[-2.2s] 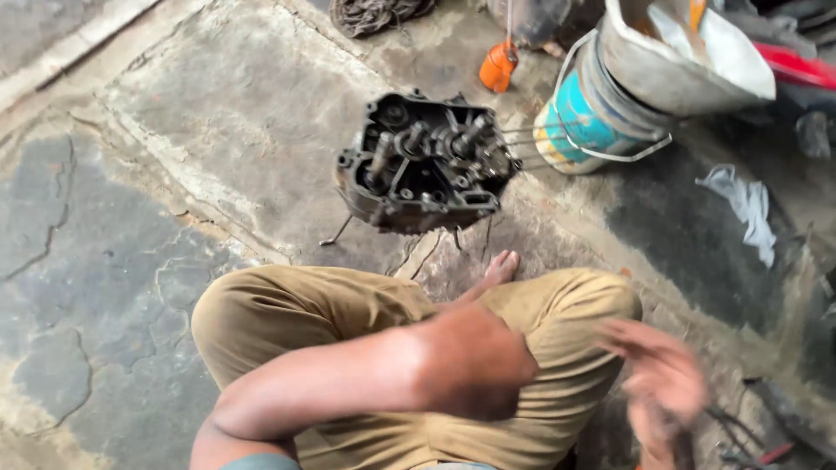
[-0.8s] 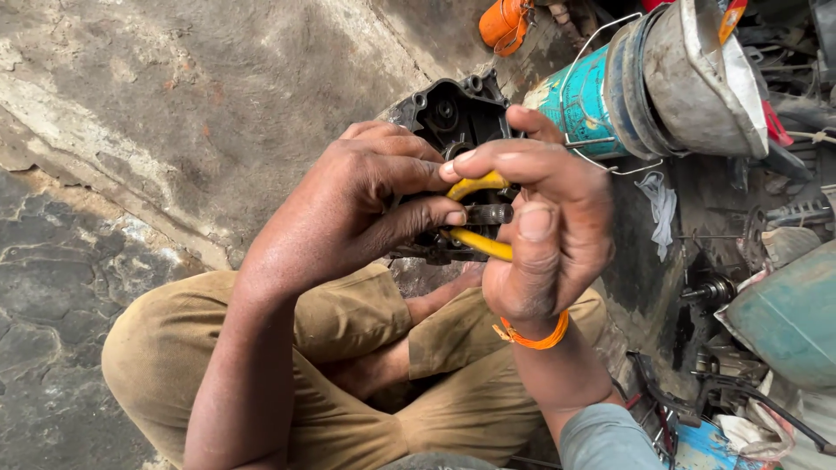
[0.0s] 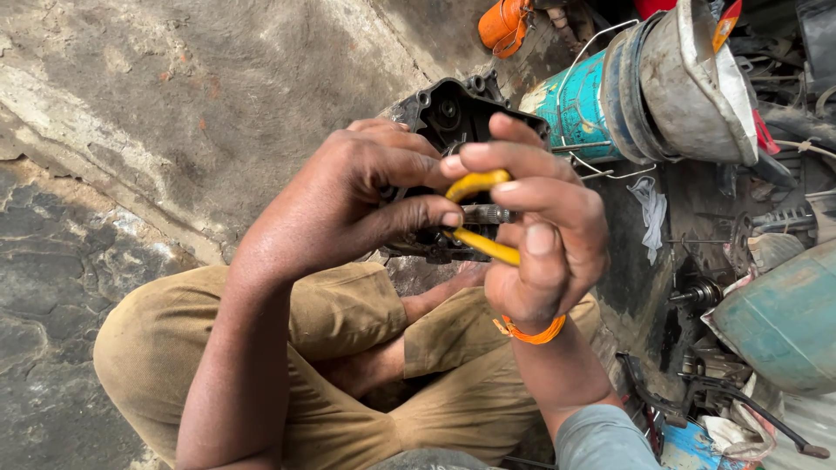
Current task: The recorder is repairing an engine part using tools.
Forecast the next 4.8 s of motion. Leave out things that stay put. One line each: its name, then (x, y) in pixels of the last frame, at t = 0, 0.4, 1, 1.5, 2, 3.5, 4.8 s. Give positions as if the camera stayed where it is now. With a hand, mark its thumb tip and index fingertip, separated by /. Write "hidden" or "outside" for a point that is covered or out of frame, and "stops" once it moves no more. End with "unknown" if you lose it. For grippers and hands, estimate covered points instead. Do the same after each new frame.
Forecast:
yellow-handled pliers: (475, 215) (463, 242) (462, 234) (535, 232) (482, 242) hidden hidden
left hand: (454, 220)/(460, 179) (442, 232)/(437, 207) (399, 198)/(409, 162) (387, 191)/(399, 157) (489, 291)/(494, 168) (447, 313)/(468, 308) (383, 268)/(392, 261)
right hand: (539, 221)/(511, 182) (494, 230)/(475, 190) (532, 217)/(489, 201) (717, 277)/(644, 254) (571, 253)/(565, 201) outside outside

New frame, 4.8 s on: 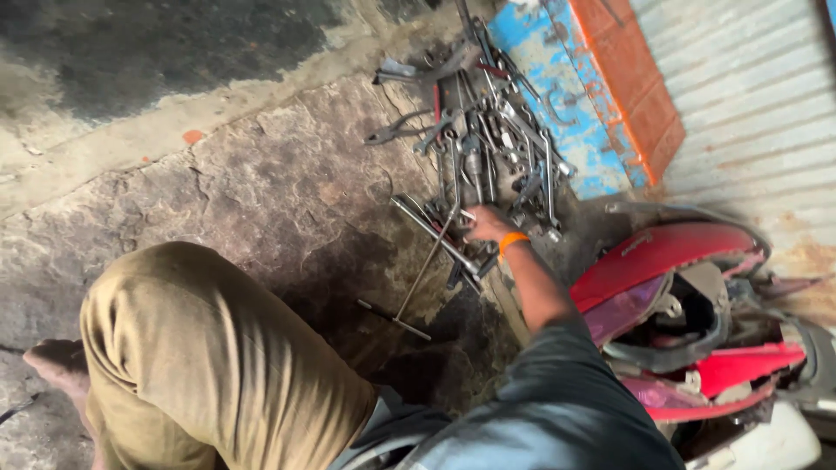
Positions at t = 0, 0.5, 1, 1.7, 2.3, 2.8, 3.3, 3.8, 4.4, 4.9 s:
yellow-handled pliers: hidden hidden hidden (73, 429) (82, 418) (83, 420) (78, 426) (52, 430) outside (42, 433)
long flat metal blade: hidden (486, 194) (432, 183) (383, 145) (381, 124) (159, 69) outside hidden hidden hidden
left hand: (127, 347)/(128, 317) (139, 353)/(130, 332) outside outside outside outside outside outside outside outside
right hand: (465, 240)/(465, 222) (481, 259)/(476, 248) (450, 216)/(451, 204) (398, 164)/(396, 150) (387, 153)/(387, 145) (176, 85)/(178, 55) outside outside outside outside

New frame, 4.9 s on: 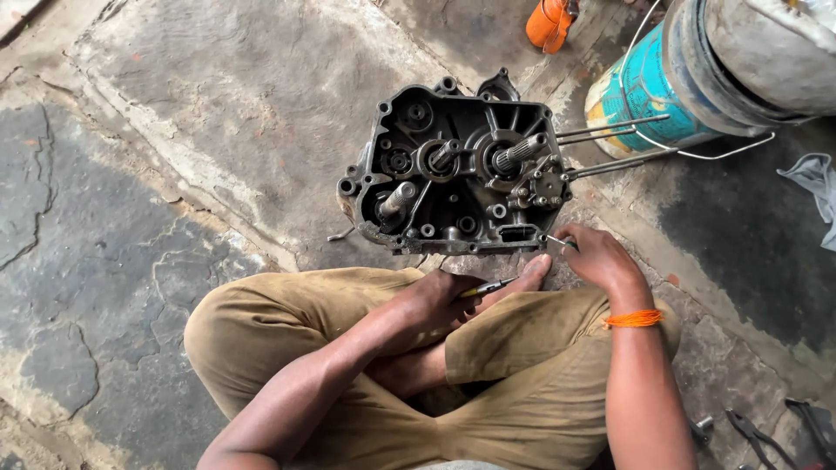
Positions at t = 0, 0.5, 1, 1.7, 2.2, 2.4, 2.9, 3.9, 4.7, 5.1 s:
black engine crankcase: (457, 167) (457, 167) (457, 167) (457, 167) (457, 167) (457, 167) (457, 167) (463, 40) (456, 28) (450, 20)
yellow-handled pliers: (481, 289) (467, 326) (414, 278) (436, 326) (410, 281) stops
green-handled screwdriver: (564, 242) (562, 236) (552, 226) (586, 281) (634, 312) (551, 277) (550, 221) (604, 205) stops
left hand: (476, 300)/(483, 293) (449, 349)/(471, 292) (420, 300)/(424, 260) (433, 317)/(421, 310) (450, 313)/(442, 308) (436, 302)/(427, 299) (383, 222)/(351, 196) (342, 94)/(349, 95) (349, 131)/(352, 124) (356, 161)/(354, 146)
right hand: (563, 248)/(561, 232) (562, 243)/(559, 228) (571, 243)/(560, 233) (588, 287)/(583, 278) (635, 311)/(626, 301) (578, 273)/(575, 269) (570, 213)/(566, 212) (477, 176)/(480, 173) (488, 134)/(486, 136) (471, 90)/(462, 75)

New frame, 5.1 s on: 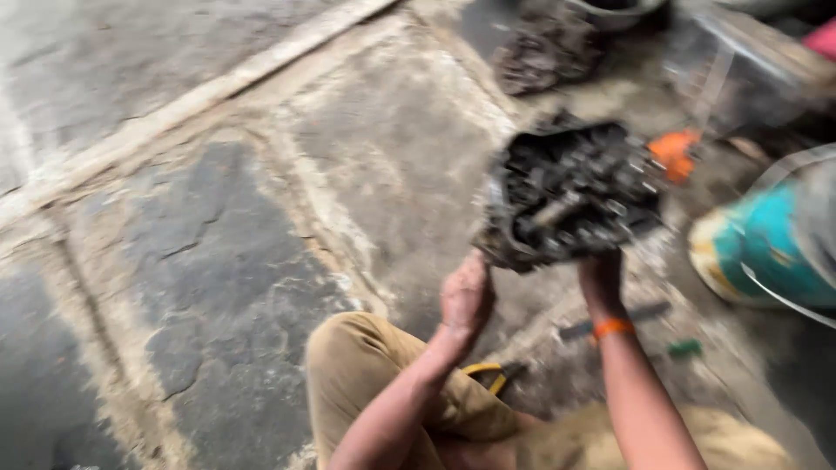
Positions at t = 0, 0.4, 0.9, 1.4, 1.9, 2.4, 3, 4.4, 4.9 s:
black engine crankcase: (571, 192) (555, 191) (553, 197) stops
long flat metal blade: (620, 320) (620, 320) (582, 326) (611, 277) (713, 270) (715, 303) (681, 286) (660, 292) (661, 290)
left hand: (474, 269)/(476, 258) (487, 261)/(481, 253) (491, 280)/(474, 248) (492, 275)/(474, 249) stops
right hand: (578, 238)/(573, 226) (606, 307)/(604, 300) (602, 318)/(598, 312) (634, 308)/(633, 300) (733, 276)/(733, 277) (699, 290)/(711, 289) (675, 285)/(677, 279) (674, 287)/(663, 286) (655, 285)/(636, 280)

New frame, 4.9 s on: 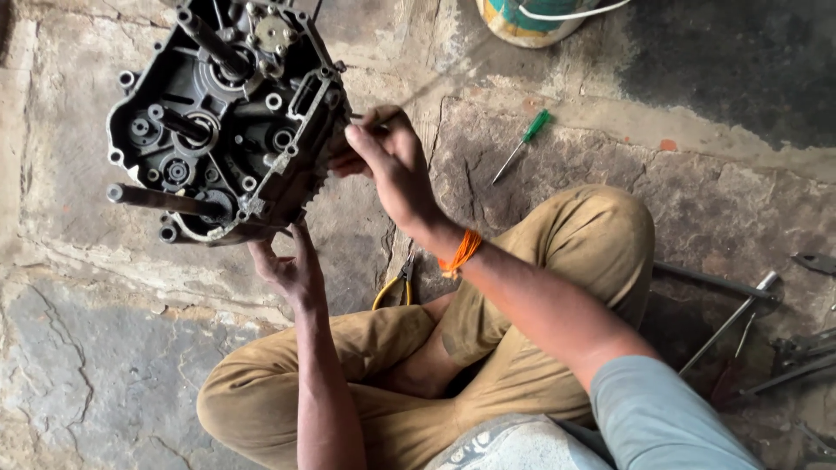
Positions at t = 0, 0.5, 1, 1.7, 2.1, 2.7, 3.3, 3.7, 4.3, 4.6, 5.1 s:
black engine crankcase: (229, 124) (229, 124) (229, 124) (229, 124) (229, 124) (229, 124) (255, 116) (255, 112) (252, 113) (245, 119) (240, 122)
long flat metal blade: (418, 94) (436, 123) (448, 171) (455, 185) (414, 145) (475, 98) (475, 120) (375, 203) (405, 191) (398, 161) (399, 159)
left hand: (296, 222)/(274, 213) (279, 230)/(278, 218) (277, 231)/(278, 217) (276, 230)/(279, 216) (262, 242)/(252, 232) (201, 200)/(132, 125) (235, 148)/(176, 108) (233, 139)/(175, 104) (226, 141)/(165, 106) (216, 142)/(157, 113) (210, 146)/(155, 118)
right hand: (368, 121)/(365, 125) (365, 140)/(372, 137) (348, 166)/(359, 161) (357, 169)/(370, 162) (357, 165)/(367, 163) (408, 106)/(415, 83) (386, 128)/(380, 131) (348, 181)/(352, 173) (364, 161)/(366, 145) (361, 159)/(358, 145) (358, 157)/(355, 142)

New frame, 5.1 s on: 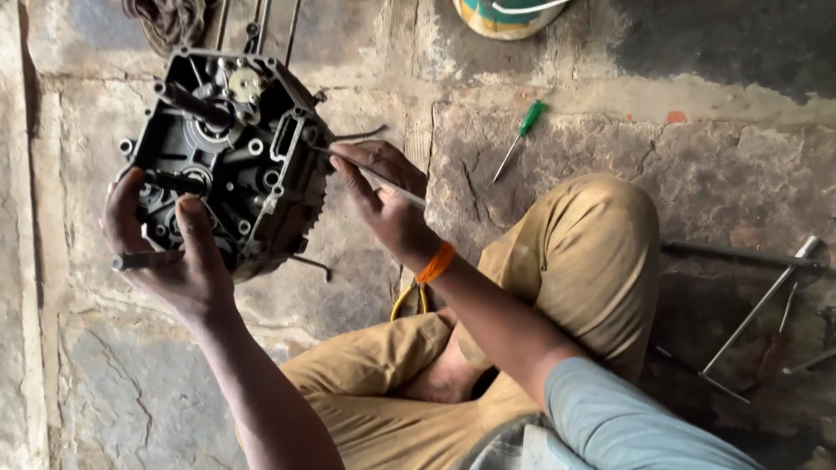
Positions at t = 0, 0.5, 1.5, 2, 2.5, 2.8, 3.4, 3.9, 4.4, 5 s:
black engine crankcase: (229, 159) (239, 155) (244, 141) (240, 142) (241, 147) stops
long flat metal blade: (375, 176) (403, 202) (348, 283) (340, 274) (402, 280) (361, 196) (421, 159) (450, 89) (423, 125) (400, 136)
left hand: (186, 194)/(138, 174) (191, 188)/(143, 163) (178, 185)/(145, 146) (173, 191)/(144, 151) (174, 192)/(144, 159) (182, 189)/(149, 155) (188, 189)/(149, 154) (187, 176)/(142, 155) (194, 173)/(149, 154) (193, 171)/(152, 154)
right hand: (334, 181)/(327, 167) (362, 196)/(360, 178) (315, 231)/(316, 228) (306, 244)/(307, 238) (319, 227)/(321, 224) (318, 212)/(315, 205) (329, 184)/(339, 174) (400, 116)/(454, 71) (420, 118)/(407, 135) (358, 156)/(363, 144)

